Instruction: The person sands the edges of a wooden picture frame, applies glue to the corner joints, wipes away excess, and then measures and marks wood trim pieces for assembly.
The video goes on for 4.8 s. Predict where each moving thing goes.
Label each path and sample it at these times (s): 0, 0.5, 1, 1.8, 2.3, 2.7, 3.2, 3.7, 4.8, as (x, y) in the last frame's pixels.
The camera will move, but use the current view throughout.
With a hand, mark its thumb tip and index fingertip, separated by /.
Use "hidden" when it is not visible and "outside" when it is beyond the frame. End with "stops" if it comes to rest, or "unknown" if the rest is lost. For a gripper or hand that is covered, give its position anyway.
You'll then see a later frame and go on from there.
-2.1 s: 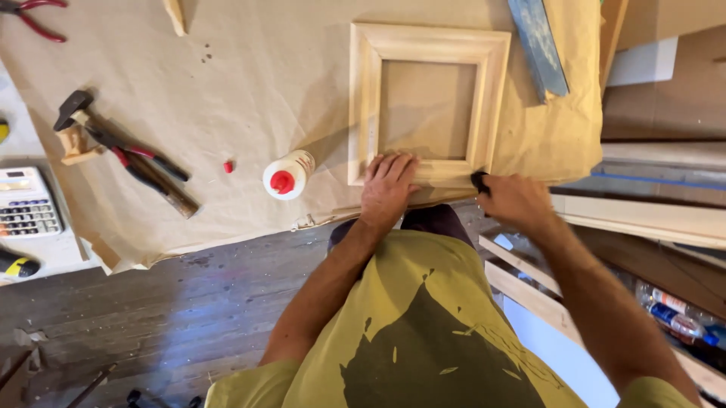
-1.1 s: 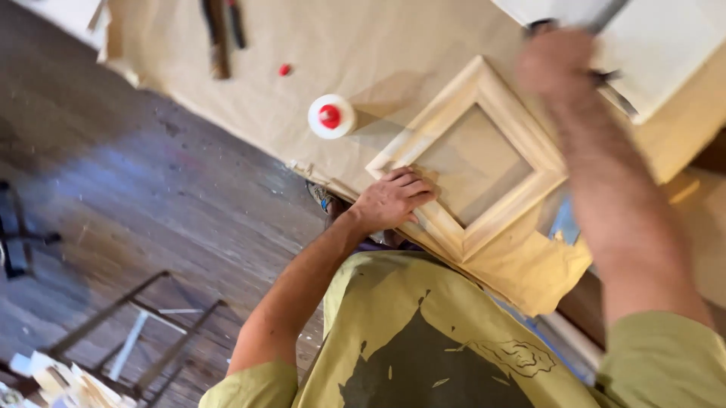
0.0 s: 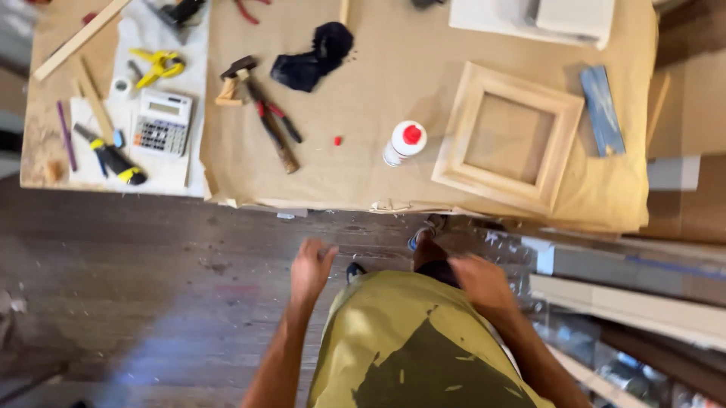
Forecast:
white glue bottle with red nozzle: (405, 143) (406, 154) (323, 206) (264, 167) outside outside hidden hidden hidden
small red glue cap: (338, 141) (338, 141) (319, 140) (280, 140) (85, 85) outside hidden hidden hidden
long thin wood trim strip: (579, 375) (579, 375) (579, 375) (579, 375) (579, 375) (579, 375) (579, 375) (579, 375) outside
left hand: (340, 251)/(328, 253) (420, 168)/(396, 137) (341, 220)/(314, 193) (270, 186)/(257, 148) (24, 82)/outside (17, 68)/outside (223, 153)/(209, 139) (385, 275)/(398, 255) (482, 291)/(498, 271)
right hand: (455, 271)/(460, 275) (466, 263)/(469, 263) (331, 149)/(325, 145) (267, 139)/(272, 129) (273, 188)/(281, 185) (299, 227)/(304, 224) (403, 310)/(403, 318) (420, 382)/(409, 384) outside

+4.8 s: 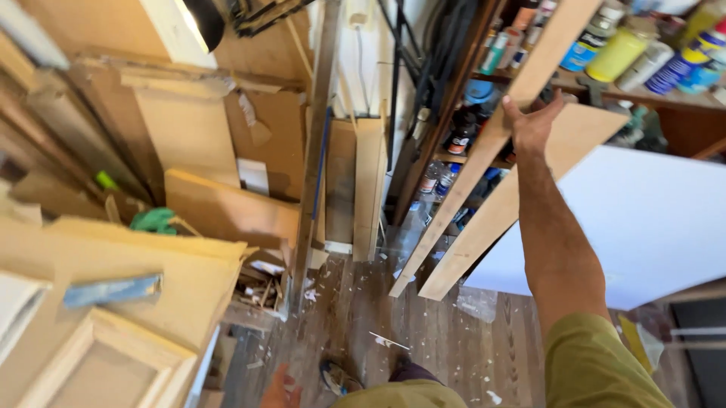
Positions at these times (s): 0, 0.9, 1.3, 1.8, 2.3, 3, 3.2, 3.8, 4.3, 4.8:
long thin wood trim strip: (499, 127) outside outside outside outside outside outside outside outside outside
left hand: (301, 383)/(285, 360) outside outside outside outside outside outside outside outside outside
right hand: (506, 97)/(553, 94) outside outside outside (186, 354)/(189, 366) (158, 373)/(163, 376) (138, 378)/(147, 382) (147, 385)/(156, 388) (178, 382)/(180, 380) outside

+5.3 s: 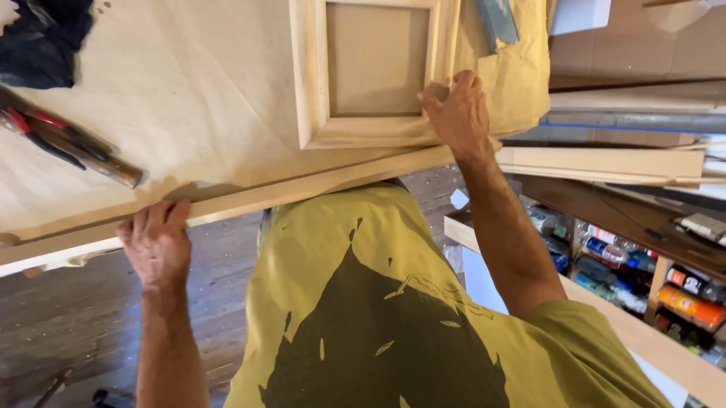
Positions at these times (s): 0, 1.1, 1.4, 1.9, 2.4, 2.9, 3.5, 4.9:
wooden picture frame: (377, 62) (375, 63) (382, 61) (462, 43) (477, 164) (428, 184) (423, 178) (435, 176)
long thin wood trim strip: (250, 201) (269, 193) (264, 192) (259, 179) (263, 176) (255, 178) (234, 194) (313, 155)
left hand: (174, 211)/(187, 200) (217, 195)/(216, 189) (250, 219)/(220, 181) (223, 192)/(216, 192) (222, 187)/(225, 186) (235, 188)/(227, 185) (310, 178)/(311, 148) (417, 148)/(420, 106)
right hand: (418, 98)/(452, 81) (420, 92)/(460, 51) (438, 71)/(466, 44) (564, 7)/outside (526, 175)/(554, 156) (466, 192)/(485, 170) (459, 192)/(482, 170) (465, 182)/(485, 166)

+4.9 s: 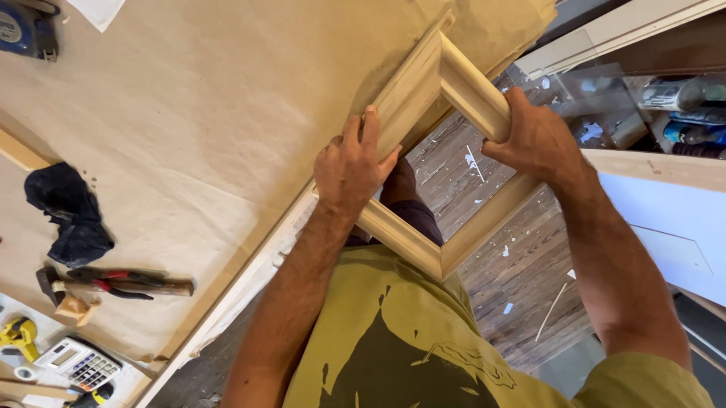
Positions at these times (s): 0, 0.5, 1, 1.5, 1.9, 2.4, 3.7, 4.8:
wooden picture frame: (442, 156) (436, 158) (444, 160) (446, 149) (449, 136) (364, 252) (440, 163) (448, 149)
long thin wood trim strip: (289, 215) (256, 258) (234, 293) (234, 283) (238, 281) (200, 323) (252, 260) (275, 245)
blue pen: (102, 407) (102, 407) (102, 407) (102, 407) (102, 407) hidden hidden (390, 84)
left hand: (399, 143)/(370, 104) (398, 147)/(394, 103) (389, 118)/(408, 86) (406, 100)/(411, 75) (390, 97)/(415, 62) (338, 148)/(333, 105) (134, 376)/(130, 366) (383, 142)/(386, 101)
right hand: (481, 146)/(501, 112) (488, 145)/(510, 109) (459, 120)/(477, 84) (333, 168)/(335, 154) (378, 226)/(392, 184) (314, 264)/(336, 224) (360, 223)/(376, 183) (389, 95)/(399, 62)

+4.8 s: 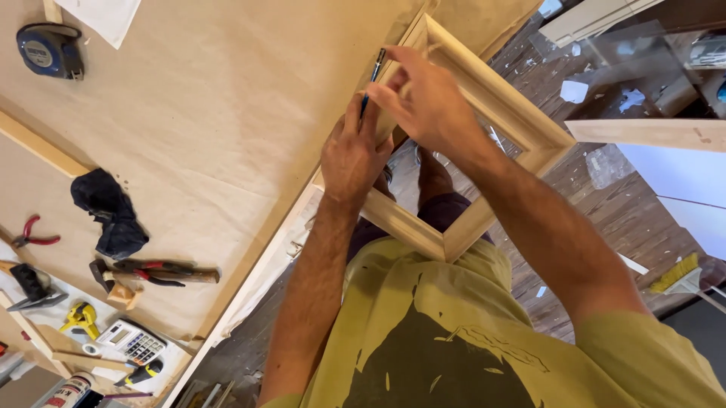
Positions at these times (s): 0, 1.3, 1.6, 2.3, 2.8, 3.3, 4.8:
long thin wood trim strip: (278, 240) (283, 222) (284, 217) (289, 213) stops
blue pen: (373, 79) outside outside outside outside stops
right hand: (371, 91)/(382, 56) outside (480, 0)/outside outside outside outside outside

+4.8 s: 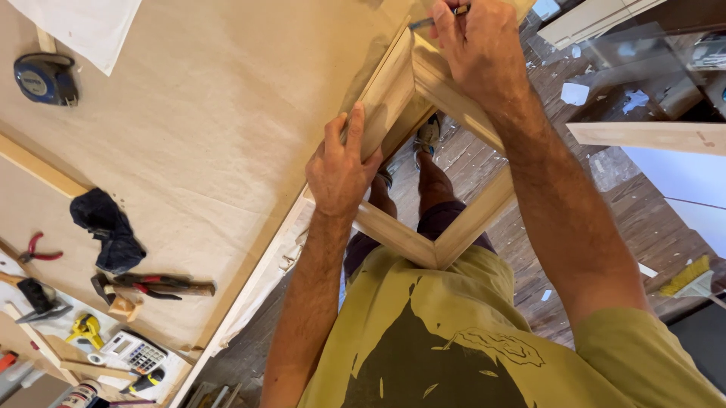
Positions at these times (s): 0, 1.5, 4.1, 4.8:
wooden picture frame: (433, 150) (438, 152) (437, 237) (431, 234)
long thin wood trim strip: (278, 232) (295, 225) (254, 279) (258, 268)
blue pen: (437, 17) (463, 25) hidden hidden
left hand: (371, 146)/(358, 105) (366, 151)/(359, 109) (334, 243)/(338, 233) (326, 242)/(336, 235)
right hand: (438, 2)/(445, 18) (464, 20)/(455, 20) (330, 240)/(333, 244) (337, 245)/(332, 256)

